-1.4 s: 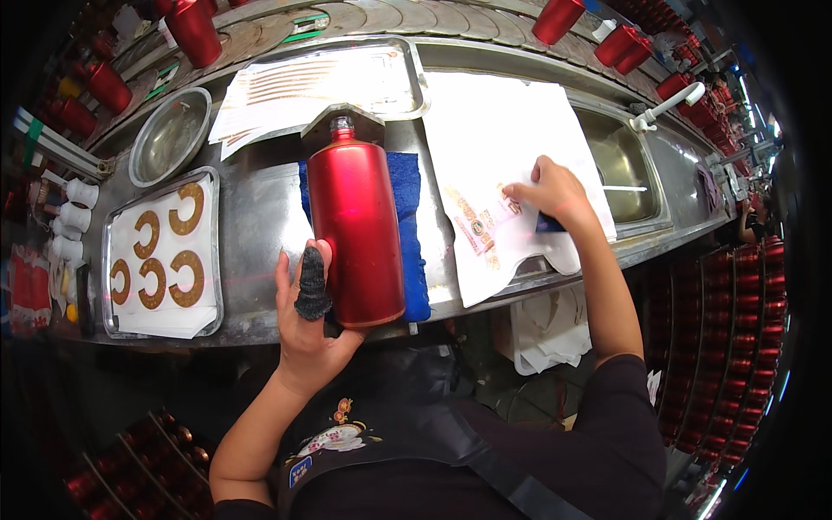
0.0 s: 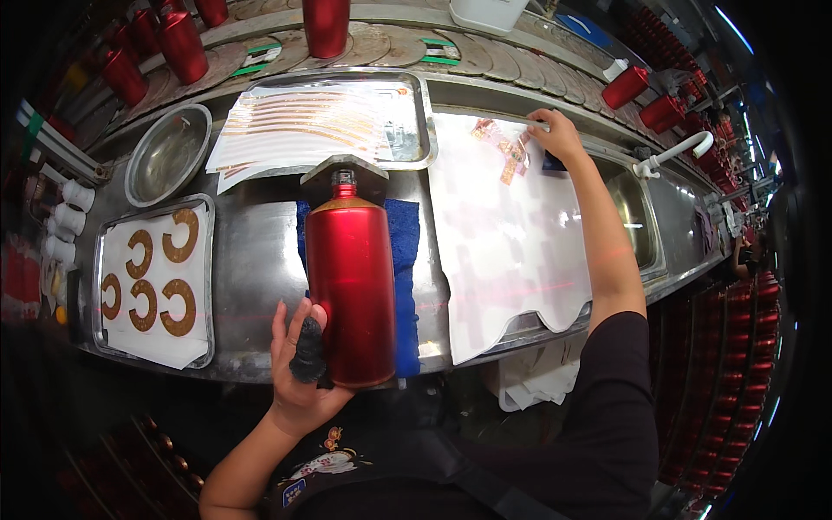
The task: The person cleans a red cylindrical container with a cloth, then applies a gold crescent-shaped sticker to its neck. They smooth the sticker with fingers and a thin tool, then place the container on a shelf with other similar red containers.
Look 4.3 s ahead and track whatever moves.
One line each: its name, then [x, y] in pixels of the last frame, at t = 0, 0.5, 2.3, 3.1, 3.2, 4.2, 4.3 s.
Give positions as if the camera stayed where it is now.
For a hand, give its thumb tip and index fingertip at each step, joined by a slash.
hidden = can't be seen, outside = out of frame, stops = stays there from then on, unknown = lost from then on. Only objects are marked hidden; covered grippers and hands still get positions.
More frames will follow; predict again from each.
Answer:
gold lettered label decal: [507, 147] [514, 137] [358, 302] stops
blue scraper: [553, 162] [559, 158] [451, 382] hidden hidden hidden hidden
left hand: [368, 374]/[315, 313] [373, 370]/[323, 300] [306, 328]/[287, 301] [361, 332]/[343, 260] [360, 340]/[340, 267] [352, 343]/[334, 271] [352, 343]/[334, 272]
right hand: [525, 131]/[531, 113] [534, 127]/[535, 124] [417, 328]/[426, 314] [370, 313]/[362, 241] [374, 324]/[369, 249] [383, 314]/[380, 242] [385, 314]/[381, 244]

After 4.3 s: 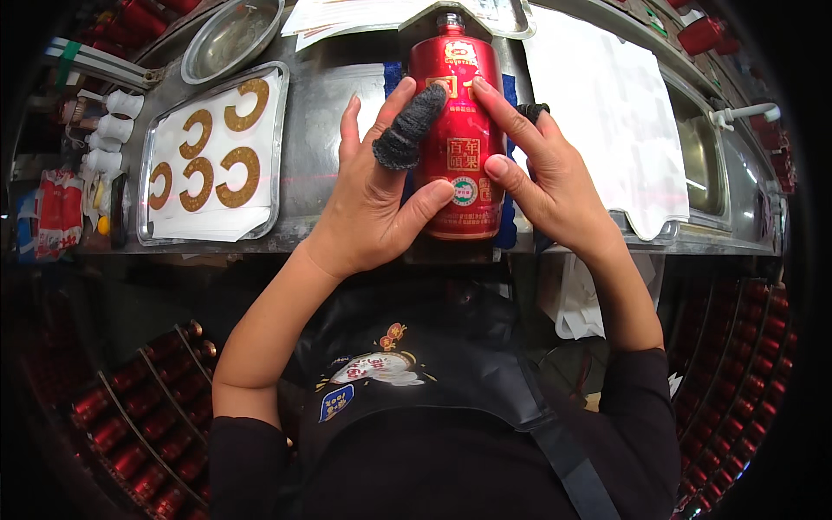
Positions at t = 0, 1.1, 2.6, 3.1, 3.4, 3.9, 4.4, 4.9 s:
left hand: [450, 193]/[440, 103] [447, 209]/[429, 98] [456, 188]/[447, 88] [458, 193]/[450, 94] unknown
right hand: [489, 164]/[486, 91] [485, 211]/[488, 102] [470, 182]/[473, 81] [478, 196]/[477, 96] [474, 201]/[472, 97] [478, 201]/[479, 97] [478, 186]/[484, 87] [487, 214]/[487, 105]

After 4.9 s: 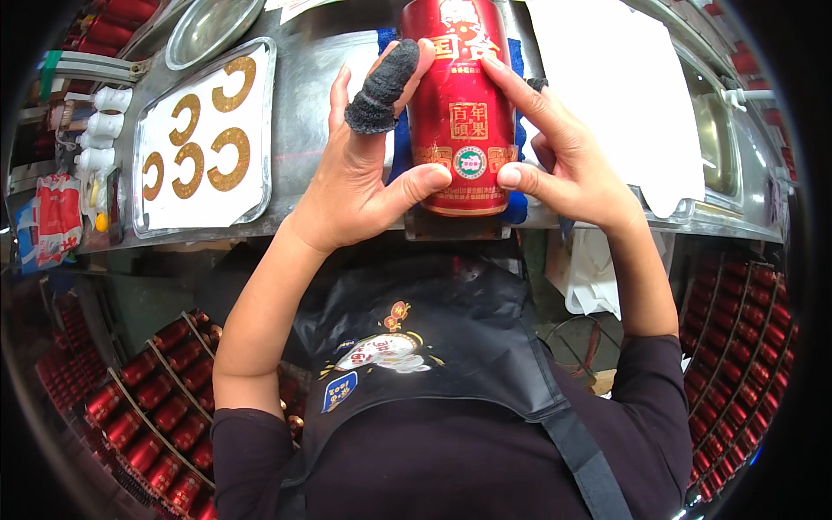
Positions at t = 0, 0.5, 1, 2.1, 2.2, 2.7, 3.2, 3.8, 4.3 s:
gold lettered label decal: [467, 117] [468, 115] [470, 117] [471, 116] [472, 124] [468, 116] [449, 115] [448, 116] [440, 116]
blue scraper: hidden hidden [526, 178] outside [484, 57] [526, 207] [496, 252] [549, 225] [518, 183]
left hand: [452, 185]/[425, 58] [452, 196]/[419, 57] [466, 206]/[412, 58] [465, 203]/[390, 58] [462, 205]/[390, 57] [444, 244]/[360, 69] [468, 213]/[396, 66] [468, 215]/[391, 66] [450, 211]/[392, 77]
right hand: [495, 187]/[490, 69] [539, 131]/[531, 60] [533, 180]/[533, 142] [509, 11]/outside [492, 25]/outside [532, 223]/[531, 176] [495, 253]/[508, 157] [530, 211]/[541, 171] [514, 164]/[523, 153]

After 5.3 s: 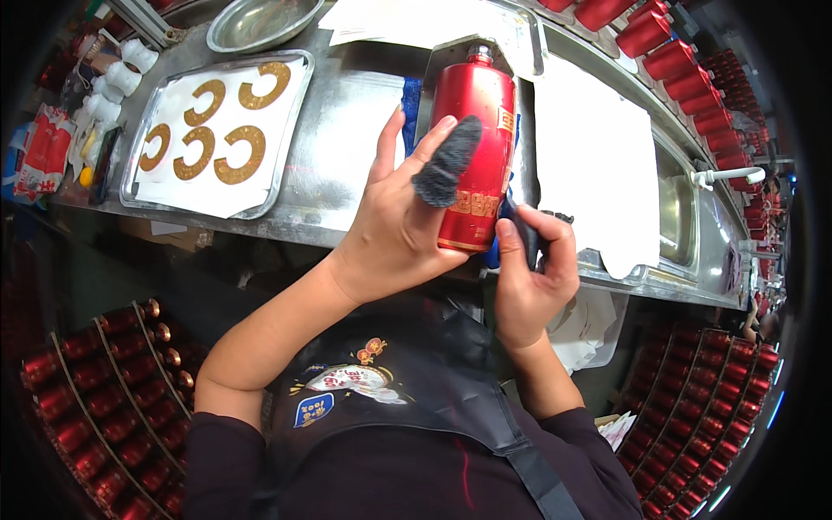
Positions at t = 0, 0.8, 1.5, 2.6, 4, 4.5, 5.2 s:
red bottle: [477, 149] [471, 138] [461, 142] [475, 154] [475, 153] [473, 149] [495, 145]
gold lettered label decal: [495, 175] [491, 190] hidden [496, 175] [451, 166] [447, 161] [498, 141]
blue scraper: [520, 231] [438, 246] [475, 155] [531, 107] [522, 125] [522, 209] hidden
left hand: [467, 240]/[477, 150] [435, 176]/[406, 116] [365, 210]/[351, 144] [445, 250]/[427, 144] [442, 248]/[413, 140] [444, 260]/[451, 178] [500, 39]/[476, 48]
right hand: [505, 224]/[520, 212] [459, 263]/[443, 228] [462, 161]/[463, 149] [515, 132]/[518, 119] [507, 157]/[514, 151] [510, 222]/[517, 217] [512, 219]/[537, 160]

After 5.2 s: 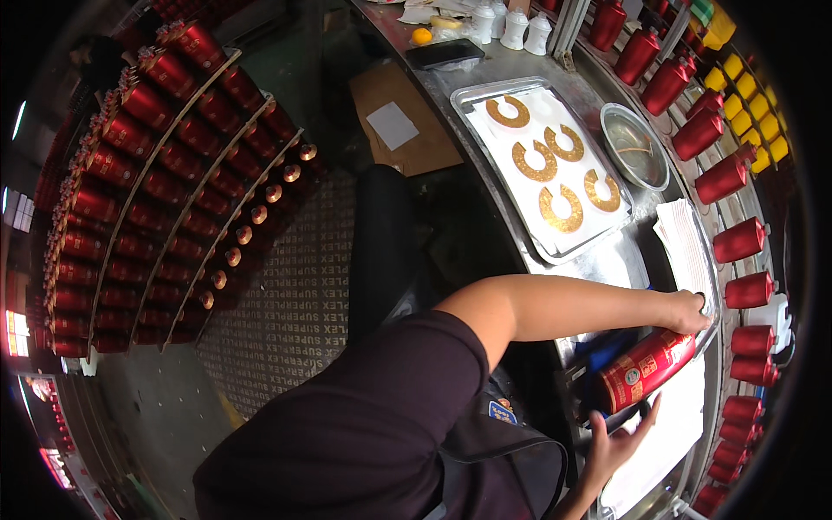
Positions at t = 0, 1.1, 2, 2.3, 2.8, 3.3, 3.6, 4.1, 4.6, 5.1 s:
red bottle: [646, 368] [211, 335] [205, 321] [202, 320] hidden hidden hidden hidden hidden hidden
blue scraper: hidden hidden hidden hidden [580, 346] [637, 382] [639, 371] [637, 319] hidden hidden
red bottle: hidden hidden hidden hidden [631, 40] [645, 73] [640, 78] [606, 63] [646, 114] [643, 147]
left hand: [706, 324]/[690, 310] [201, 323]/[201, 327] [206, 326]/[205, 329] [245, 303]/[243, 307] [446, 89]/[440, 88] [660, 53]/[630, 30] [651, 50]/[635, 41] [577, 22]/[590, 36] [635, 96]/[629, 100] [631, 196]/[618, 139]
right hand: [614, 412]/[656, 398] [532, 318]/[535, 308] [450, 312]/[462, 312] [523, 321]/[538, 320] [599, 310]/[577, 314] [654, 376]/[635, 363] [655, 367]/[638, 354] [647, 308]/[630, 299] [644, 206]/[653, 195] [602, 192]/[629, 171]

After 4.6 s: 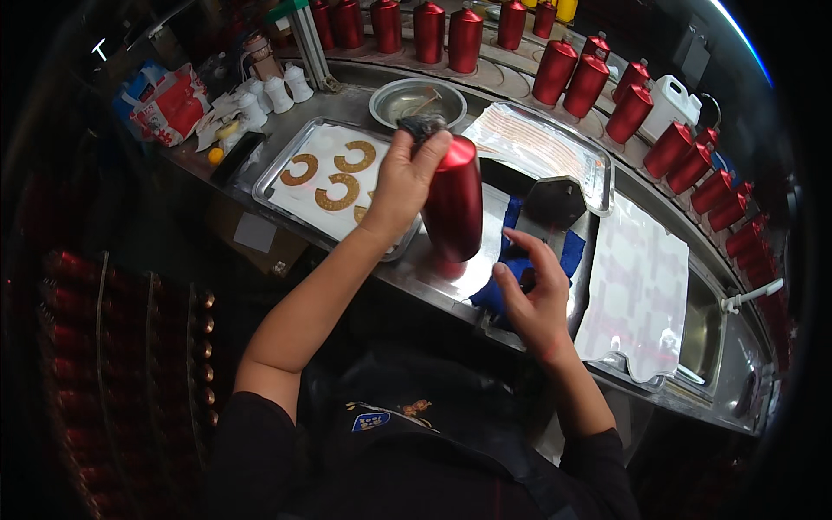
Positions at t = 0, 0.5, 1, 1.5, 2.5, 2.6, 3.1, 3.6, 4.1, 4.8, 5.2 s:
blue scraper: hidden hidden hidden hidden hidden hidden hidden hidden hidden [438, 374] [512, 292]
red bottle: [452, 198] [474, 215] [462, 230] [461, 246] stops
gold crescent sticker: [356, 156] [356, 156] [356, 156] [356, 156] [356, 156] [356, 156] [356, 156] [318, 141] [307, 167] [430, 316] [472, 270]
left hand: [442, 131]/[442, 125] [475, 286]/[444, 220] [456, 268]/[427, 195] [336, 164]/[316, 148] [334, 193]/[301, 159] [334, 195]/[301, 161] [334, 166]/[303, 147] [294, 139]/[285, 128] [299, 153]/[285, 151] [394, 316]/[376, 280] [431, 278]/[412, 261]
right hand: [499, 270]/[511, 236] [461, 258]/[486, 188] [474, 268]/[465, 201] [508, 281]/[521, 239] [345, 229]/[346, 205] [343, 222]/[346, 201] [353, 303]/[332, 273] [477, 335]/[472, 304] [397, 330]/[387, 314] [437, 339]/[444, 323] [488, 296]/[502, 258]

